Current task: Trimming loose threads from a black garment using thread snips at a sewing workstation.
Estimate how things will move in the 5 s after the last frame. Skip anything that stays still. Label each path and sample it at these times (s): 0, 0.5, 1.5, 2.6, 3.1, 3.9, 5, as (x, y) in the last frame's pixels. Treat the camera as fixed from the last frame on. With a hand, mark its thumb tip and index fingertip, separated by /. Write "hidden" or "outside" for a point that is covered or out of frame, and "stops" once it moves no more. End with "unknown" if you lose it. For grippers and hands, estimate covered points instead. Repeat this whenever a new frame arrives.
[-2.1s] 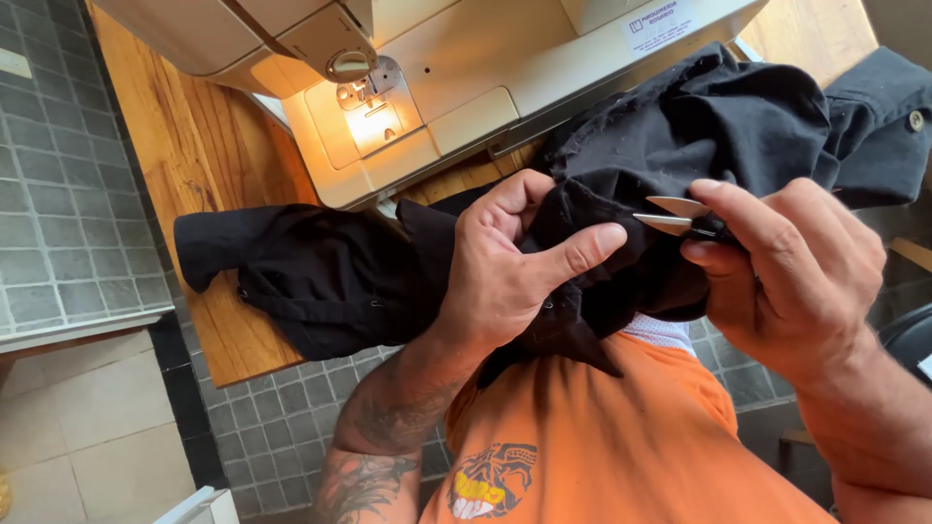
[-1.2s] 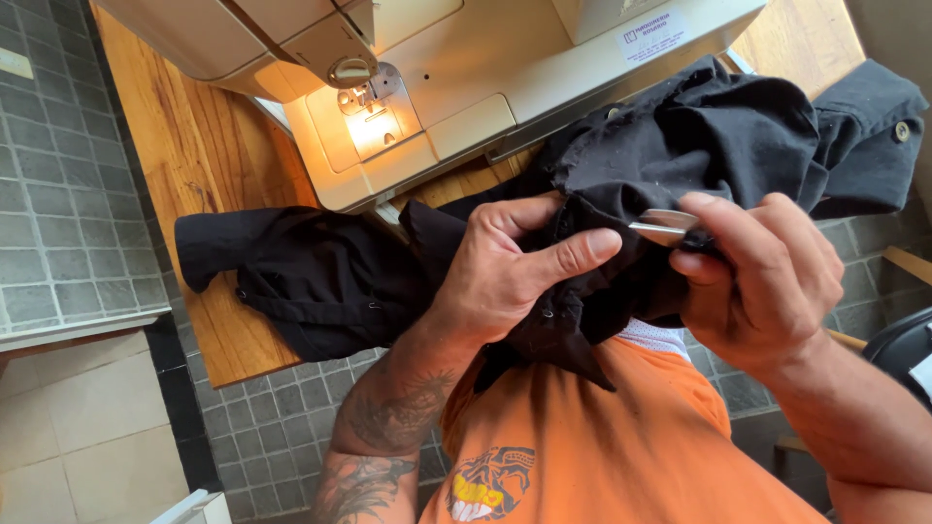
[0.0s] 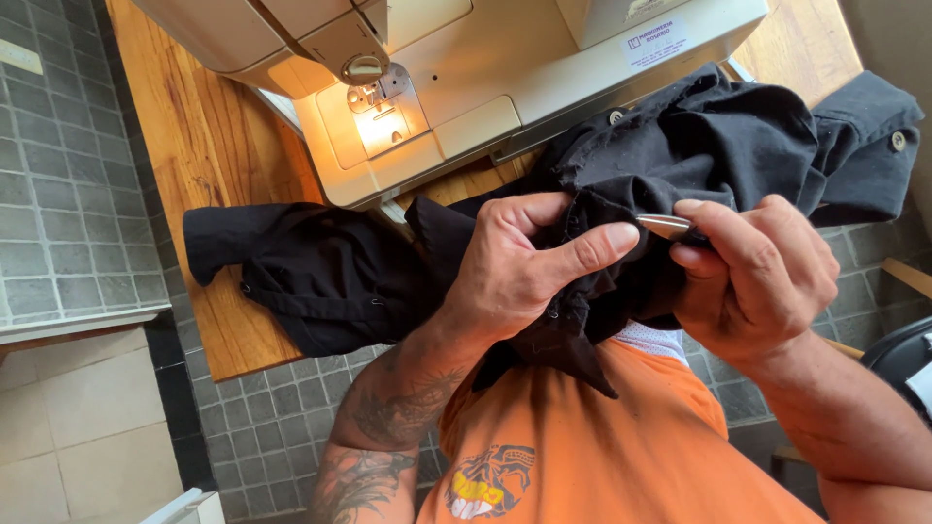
thread snips with dark handle: (684, 230) (704, 240) (689, 230) (704, 231) (695, 230) (706, 241) (705, 235)
left hand: (626, 235)/(613, 247) (618, 232)/(605, 251) (629, 241)/(634, 240) (615, 227)/(554, 269) (617, 225)/(553, 271) (631, 246)/(589, 281) (630, 243)/(588, 278)
right hand: (694, 244)/(691, 207) (713, 253)/(715, 211) (693, 248)/(696, 199) (706, 247)/(715, 193) (692, 246)/(706, 199) (711, 261)/(720, 200) (711, 260)/(718, 196)

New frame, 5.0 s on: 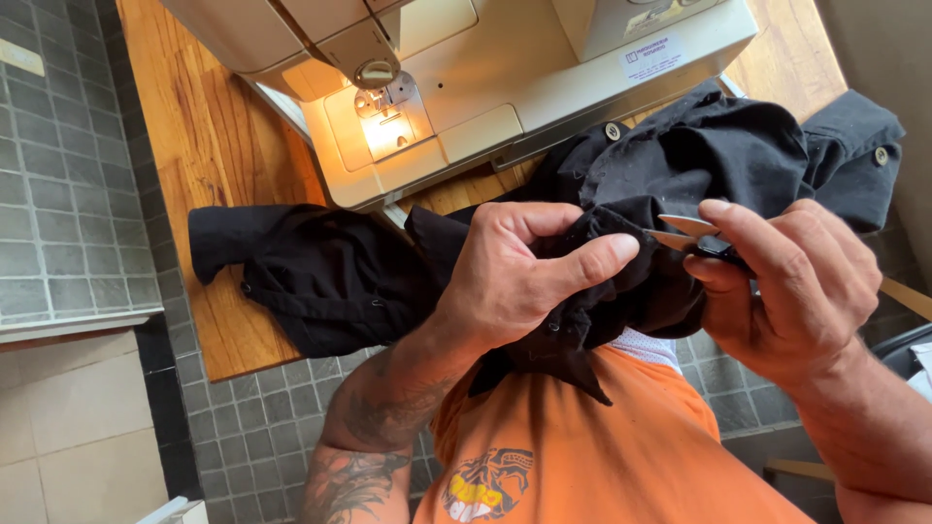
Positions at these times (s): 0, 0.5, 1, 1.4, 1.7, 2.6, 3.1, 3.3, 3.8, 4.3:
black button-up shirt: (604, 218) (608, 219) (614, 224) (623, 226) (605, 217) (615, 231) (617, 237) (615, 234) (612, 237) (620, 247)
thread snips with dark handle: (700, 240) (703, 243) (693, 237) (721, 222) (733, 247) (710, 234) (701, 234) (704, 235) (700, 242) (683, 241)
left hand: (629, 244)/(588, 278) (635, 244)/(593, 278) (647, 247)/(586, 282) (648, 254)/(616, 282) (614, 239)/(581, 278) (631, 255)/(601, 298) (642, 259)/(606, 303) (638, 255)/(610, 297) (635, 259)/(591, 305) (647, 272)/(608, 315)
right hand: (705, 263)/(712, 203) (704, 264)/(716, 205) (711, 257)/(706, 211) (732, 242)/(736, 204) (686, 274)/(730, 193) (702, 238)/(707, 193) (692, 238)/(700, 192) (691, 239)/(705, 194) (688, 247)/(691, 204) (694, 230)/(688, 214)

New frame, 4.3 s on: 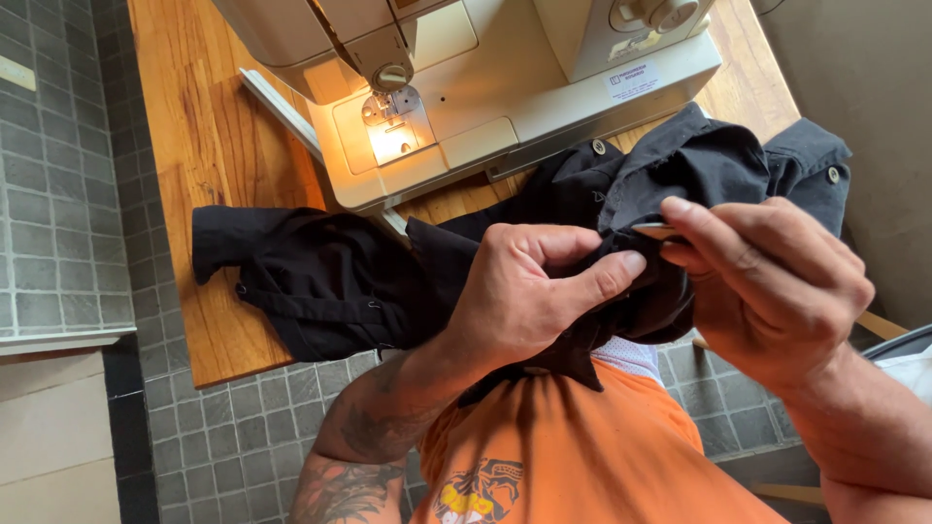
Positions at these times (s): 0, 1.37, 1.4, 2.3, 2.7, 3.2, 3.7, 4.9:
black button-up shirt: (612, 236) (612, 232) (611, 232) (614, 233) (624, 242) (621, 253) (628, 244) (619, 227)
thread snips with dark handle: (667, 233) (682, 250) (682, 250) (675, 247) (701, 223) (718, 214) (722, 222) (672, 242)
left hand: (637, 258)/(602, 299) (614, 254)/(610, 249) (613, 254)/(611, 248) (613, 251)/(609, 254) (627, 263)/(616, 275) (607, 241)/(592, 256) (633, 271)/(617, 259) (615, 249)/(613, 238)
right hand: (676, 223)/(671, 208) (676, 255)/(684, 216) (675, 254)/(685, 215) (683, 252)/(680, 212) (699, 238)/(714, 192) (686, 217)/(689, 244) (692, 228)/(675, 228) (676, 258)/(681, 202)

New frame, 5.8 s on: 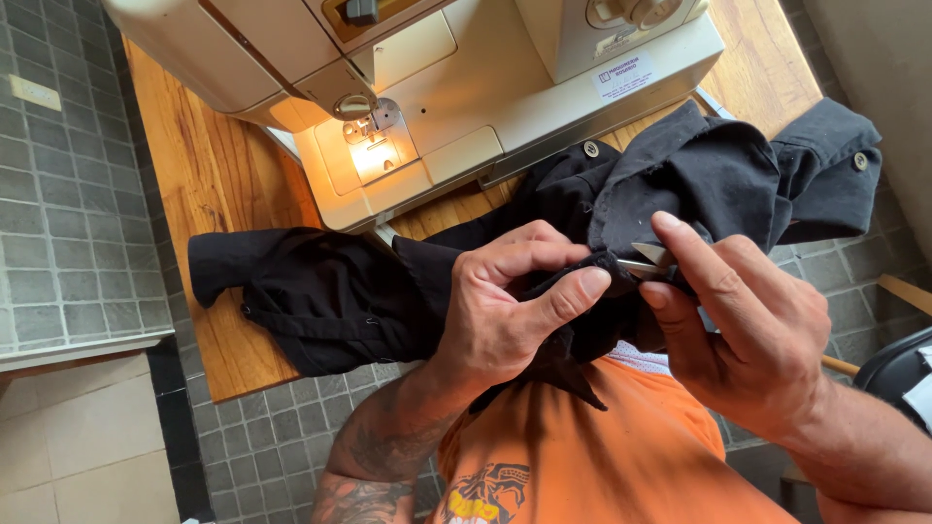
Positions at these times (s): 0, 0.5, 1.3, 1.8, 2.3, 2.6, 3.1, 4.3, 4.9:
black button-up shirt: (600, 255) (605, 257) (609, 263) (608, 266) (604, 264) (603, 254) (618, 267) (574, 267) (601, 281)
thread snips with dark handle: (663, 263) (664, 262) (671, 268) (664, 264) (649, 267) (637, 270) (699, 234) (710, 293) (670, 220)
left hand: (599, 277)/(595, 266) (607, 279)/(597, 267) (609, 285)/(598, 269) (609, 285)/(602, 268) (610, 285)/(601, 279) (622, 295)/(613, 286) (616, 299)/(614, 288) (542, 259)/(544, 258) (570, 291)/(571, 289)
right hand: (664, 281)/(666, 221) (663, 280)/(667, 219) (678, 282)/(675, 226) (677, 275)/(670, 223) (659, 278)/(665, 228) (658, 282)/(651, 238) (670, 264)/(671, 193) (620, 292)/(631, 269) (618, 230)/(620, 242)

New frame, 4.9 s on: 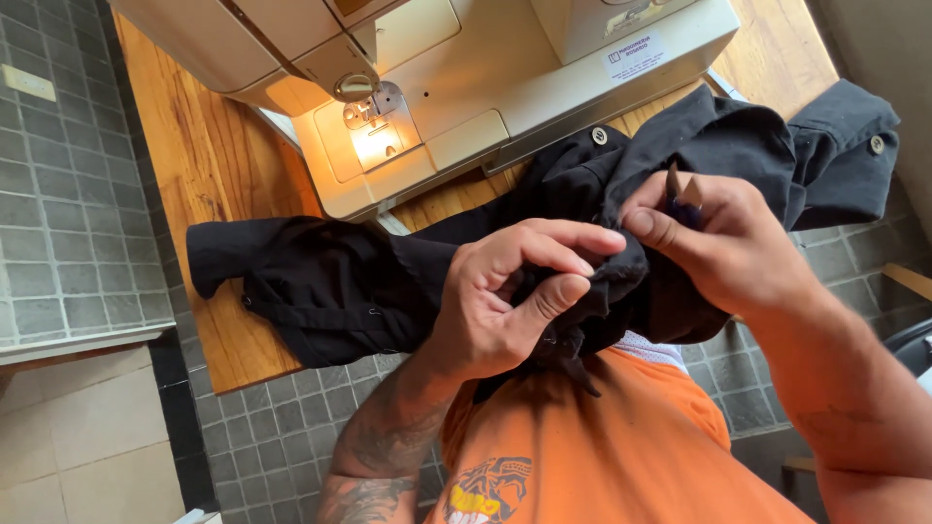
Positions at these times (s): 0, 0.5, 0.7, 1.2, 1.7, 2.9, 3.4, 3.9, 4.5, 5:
black button-up shirt: (612, 269) (615, 263) (613, 270) (606, 257) (608, 261) (605, 253) (608, 258) (601, 257) (599, 248) (592, 253)
thread snips with dark handle: (683, 207) (742, 330) (705, 289) (652, 241) (666, 275) (647, 270) (701, 198) (672, 232) (661, 208) (685, 238)
left hand: (582, 278)/(583, 277) (590, 290)/(590, 285) (587, 296)/(600, 285) (598, 274)/(590, 262) (597, 269)/(589, 261) (594, 282)/(594, 266) (574, 276)/(589, 273) (577, 267)/(586, 258) (580, 265)/(587, 263) (567, 254)/(564, 255)
right hand: (628, 217)/(630, 230) (644, 304)/(654, 273) (646, 280)/(609, 250) (642, 268)/(620, 211) (664, 286)/(673, 236) (673, 282)/(660, 241) (658, 212)/(653, 220) (630, 245)/(632, 258) (617, 224)/(614, 233) (644, 242)/(645, 246)

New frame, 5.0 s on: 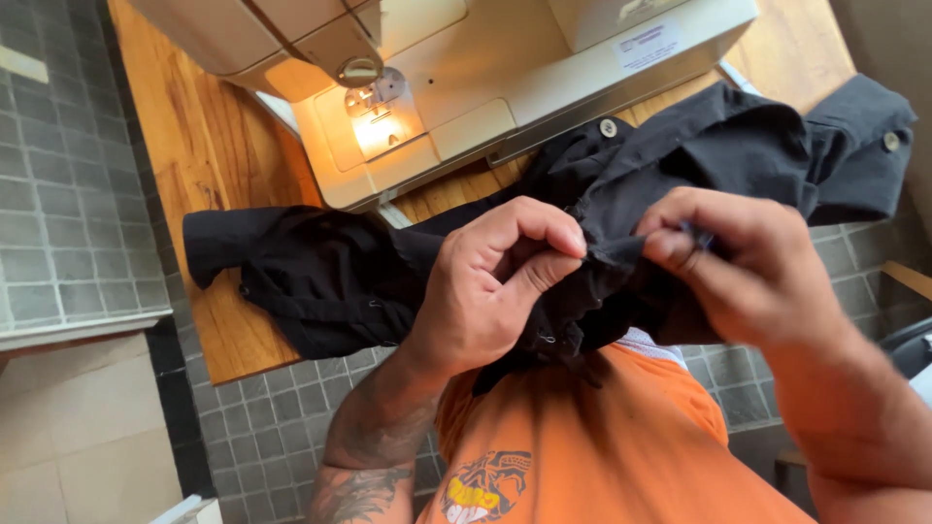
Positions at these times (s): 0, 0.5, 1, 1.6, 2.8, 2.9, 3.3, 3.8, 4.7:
black button-up shirt: (600, 250) (580, 243) (581, 235) (574, 227) (679, 273) (718, 296) (608, 256) (625, 270) (587, 257)
thread snips with dark handle: (695, 237) (719, 319) (765, 175) (676, 281) hidden hidden (758, 222) (839, 219) (680, 273)
left hand: (576, 251)/(572, 253) (536, 213)/(533, 204) (522, 190)/(524, 185) (585, 260)/(513, 196) (579, 245)/(616, 209) (585, 304)/(574, 311) (580, 250)/(518, 242) (557, 225)/(587, 189) (575, 274)/(561, 217)
right hand: (652, 240)/(653, 245) (673, 319)/(705, 284) (707, 173)/(710, 164) (659, 237)/(699, 210) outside unknown

